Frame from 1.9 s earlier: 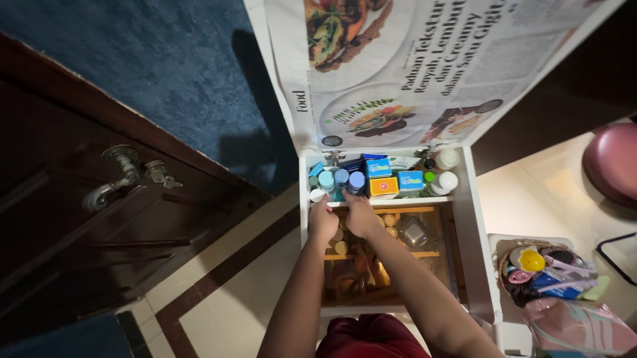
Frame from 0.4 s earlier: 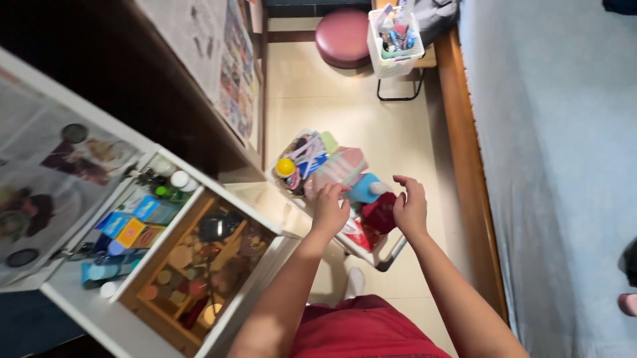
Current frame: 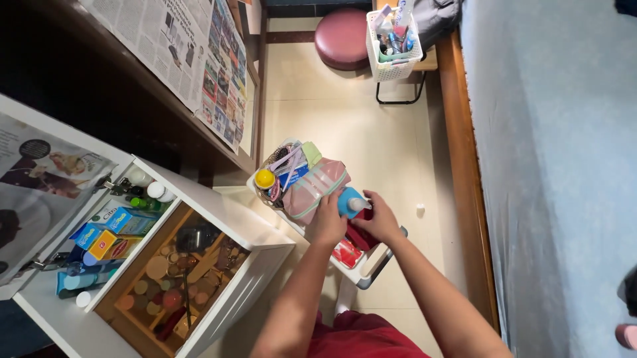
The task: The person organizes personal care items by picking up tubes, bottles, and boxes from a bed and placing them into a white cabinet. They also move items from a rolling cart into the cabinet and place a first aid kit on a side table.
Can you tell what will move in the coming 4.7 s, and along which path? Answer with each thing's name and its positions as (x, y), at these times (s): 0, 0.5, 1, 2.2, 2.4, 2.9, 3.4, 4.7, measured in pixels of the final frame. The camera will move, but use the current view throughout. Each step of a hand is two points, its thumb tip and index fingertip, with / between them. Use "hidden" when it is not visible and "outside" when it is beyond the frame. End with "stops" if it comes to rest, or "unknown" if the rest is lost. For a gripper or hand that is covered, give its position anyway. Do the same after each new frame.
blue pump bottle: (350, 203) (350, 199) (342, 201) (429, 248) (480, 295) outside outside outside
pink toiletry pouch: (315, 190) (316, 189) (316, 204) (328, 209) stops
left hand: (346, 217)/(340, 193) (344, 212)/(339, 188) (345, 222)/(329, 195) (409, 257)/(422, 219) (455, 298)/(480, 265) outside outside outside
right hand: (353, 224)/(363, 192) (347, 214)/(356, 187) (335, 212)/(355, 185) (414, 251)/(446, 236) (461, 289)/(491, 284) outside outside outside

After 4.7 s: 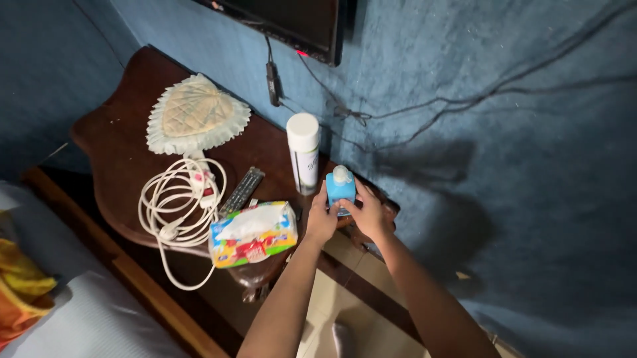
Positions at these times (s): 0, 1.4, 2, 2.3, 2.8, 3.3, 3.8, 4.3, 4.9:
blue pump bottle: (340, 191) (345, 164) stops
colorful tissue pack: (253, 234) (265, 228) (266, 209) stops
left hand: (338, 204)/(324, 181) (235, 278)/(213, 260) outside outside outside outside outside outside outside
right hand: (342, 201)/(354, 176) (263, 262)/(272, 223) outside outside outside outside outside outside outside

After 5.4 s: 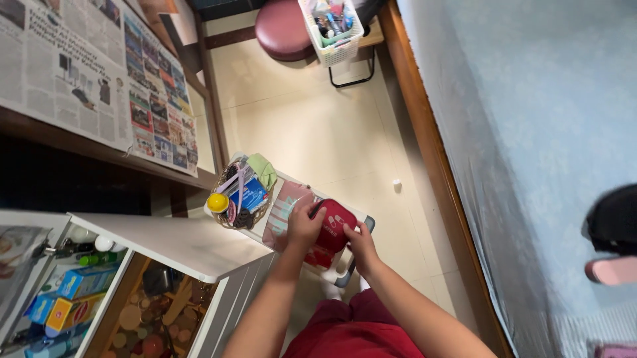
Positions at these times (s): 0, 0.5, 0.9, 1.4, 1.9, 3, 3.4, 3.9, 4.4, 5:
red first aid pouch: (333, 225) (371, 227) (467, 261) outside outside outside outside outside outside outside
left hand: (324, 209)/(316, 207) (368, 208)/(359, 197) (456, 232)/(440, 218) outside/(622, 342) outside outside outside outside outside outside
right hand: (341, 221)/(348, 220) (384, 225)/(387, 220) (487, 262)/(479, 251) outside outside outside outside outside outside outside

